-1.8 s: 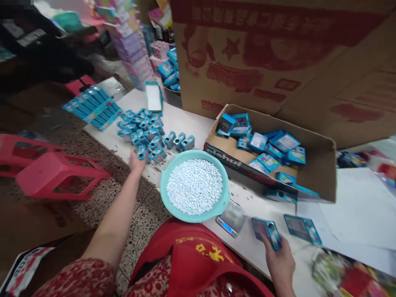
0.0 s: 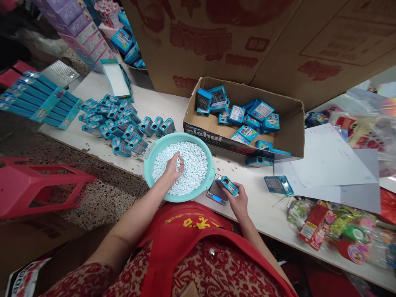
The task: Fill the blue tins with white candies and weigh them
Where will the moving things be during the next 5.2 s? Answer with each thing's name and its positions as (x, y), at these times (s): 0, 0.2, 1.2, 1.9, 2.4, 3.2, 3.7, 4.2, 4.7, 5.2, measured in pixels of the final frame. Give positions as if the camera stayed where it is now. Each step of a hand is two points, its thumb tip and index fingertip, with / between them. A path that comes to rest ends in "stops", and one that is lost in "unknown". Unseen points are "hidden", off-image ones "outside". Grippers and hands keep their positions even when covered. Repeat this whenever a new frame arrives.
blue candy tin: (228, 187) (228, 187) (202, 174) (204, 169) (122, 158) (113, 149) stops
blue candy tin: (259, 161) (259, 161) (259, 161) (259, 161) (254, 162) (225, 186) (231, 187) (231, 187) (232, 184) (203, 169)
left hand: (181, 151)/(181, 158) (182, 150)/(180, 158) (194, 140)/(192, 154) (200, 170)/(205, 160) (124, 159)/(119, 150) (178, 162)/(179, 157) (186, 157)/(184, 159) (180, 151)/(178, 160) (194, 160)/(191, 162) (189, 151)/(194, 156)
right hand: (224, 187)/(231, 184) (225, 188)/(231, 184) (198, 176)/(204, 169) (199, 170)/(202, 163) (252, 160)/(255, 159) (224, 185)/(230, 183) (255, 190)/(256, 187) (253, 192)/(247, 190) (231, 187)/(237, 184) (199, 172)/(205, 167)

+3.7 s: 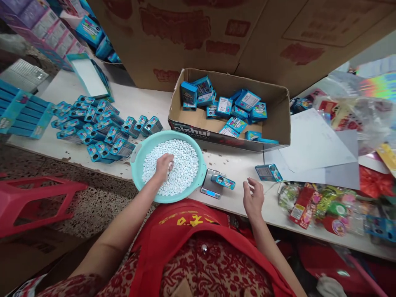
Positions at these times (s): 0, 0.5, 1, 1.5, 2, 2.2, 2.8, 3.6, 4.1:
blue candy tin: (223, 181) (223, 181) (223, 179) (193, 168) (195, 171) (202, 174) (203, 179) (221, 185) (220, 183)
left hand: (175, 156)/(173, 159) (167, 151)/(167, 161) (183, 160)/(180, 161) (177, 150)/(182, 155) (179, 151)/(180, 155) (177, 149)/(179, 151) (186, 147)/(188, 160) (177, 159)/(177, 154) (181, 158)/(181, 156)
right hand: (246, 182)/(247, 179) (244, 185)/(239, 183) (222, 183)/(228, 178) (188, 172)/(195, 165) (190, 175)/(196, 168) (201, 181)/(205, 172) (203, 184)/(205, 177) (223, 190)/(227, 185) (240, 199)/(241, 197)

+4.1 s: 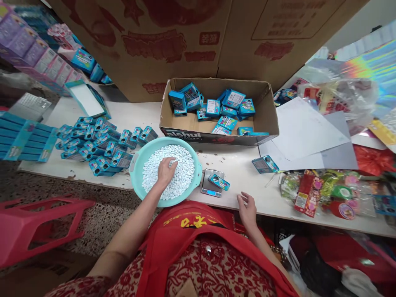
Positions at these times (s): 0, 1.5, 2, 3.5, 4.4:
blue candy tin: (218, 182) (202, 169) (197, 172) (218, 180) (218, 173)
left hand: (176, 162)/(176, 160) (179, 150)/(189, 154) (175, 152)/(180, 155) (192, 157)/(192, 155) (210, 157)/(214, 159)
right hand: (239, 195)/(240, 194) (196, 174)/(200, 165) (192, 178)/(196, 170) (231, 202)/(233, 195) (217, 176)/(221, 173)

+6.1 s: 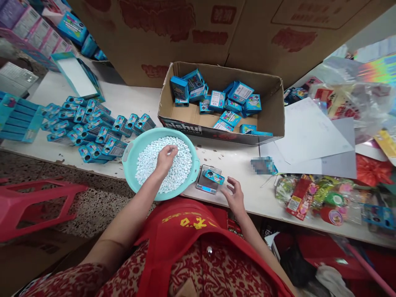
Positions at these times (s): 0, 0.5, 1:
left hand: (177, 149)/(177, 149) (187, 151)/(187, 150) (203, 157)/(206, 155)
right hand: (222, 188)/(228, 179) (241, 191)/(240, 190) (238, 192)/(239, 191)

